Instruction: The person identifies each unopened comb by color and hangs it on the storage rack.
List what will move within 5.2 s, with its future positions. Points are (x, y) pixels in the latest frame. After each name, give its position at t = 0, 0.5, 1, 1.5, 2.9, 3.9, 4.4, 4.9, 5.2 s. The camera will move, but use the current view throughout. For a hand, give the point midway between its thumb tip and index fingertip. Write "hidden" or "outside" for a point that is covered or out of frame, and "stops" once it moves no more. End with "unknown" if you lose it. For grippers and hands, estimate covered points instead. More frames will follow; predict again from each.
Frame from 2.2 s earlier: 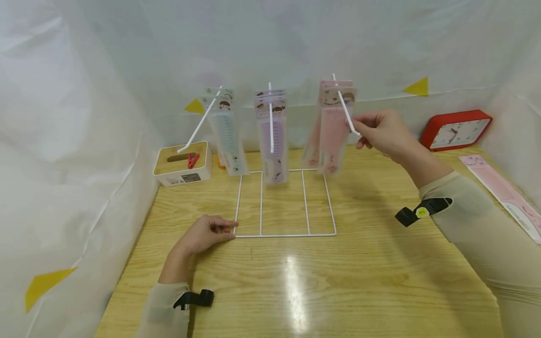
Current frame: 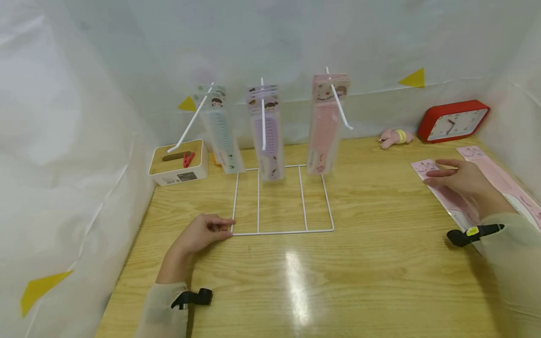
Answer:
pink comb in pink-topped packet: hidden hidden (435, 194) (415, 174) (347, 191) (325, 130) stops
pink comb in pink-topped packet: (503, 184) (503, 184) (503, 184) (503, 184) (503, 184) (503, 184) (503, 184) (503, 184) (484, 162)

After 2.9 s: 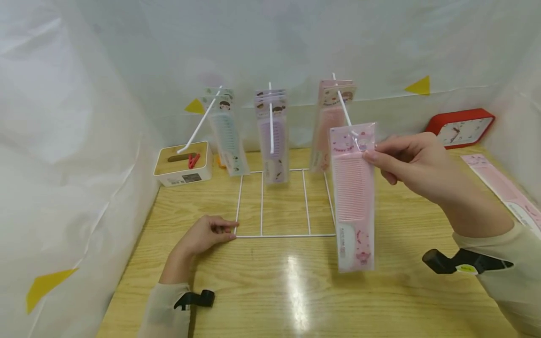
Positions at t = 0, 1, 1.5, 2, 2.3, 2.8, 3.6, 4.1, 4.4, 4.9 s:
pink comb in pink-topped packet: (353, 195) (331, 135) stops
pink comb in pink-topped packet: (506, 192) (506, 192) (506, 192) (506, 192) (503, 169) (506, 189) hidden hidden hidden (429, 178)
right hand: (371, 161) (367, 119) (428, 153) (466, 168) (472, 168) (463, 172) unknown

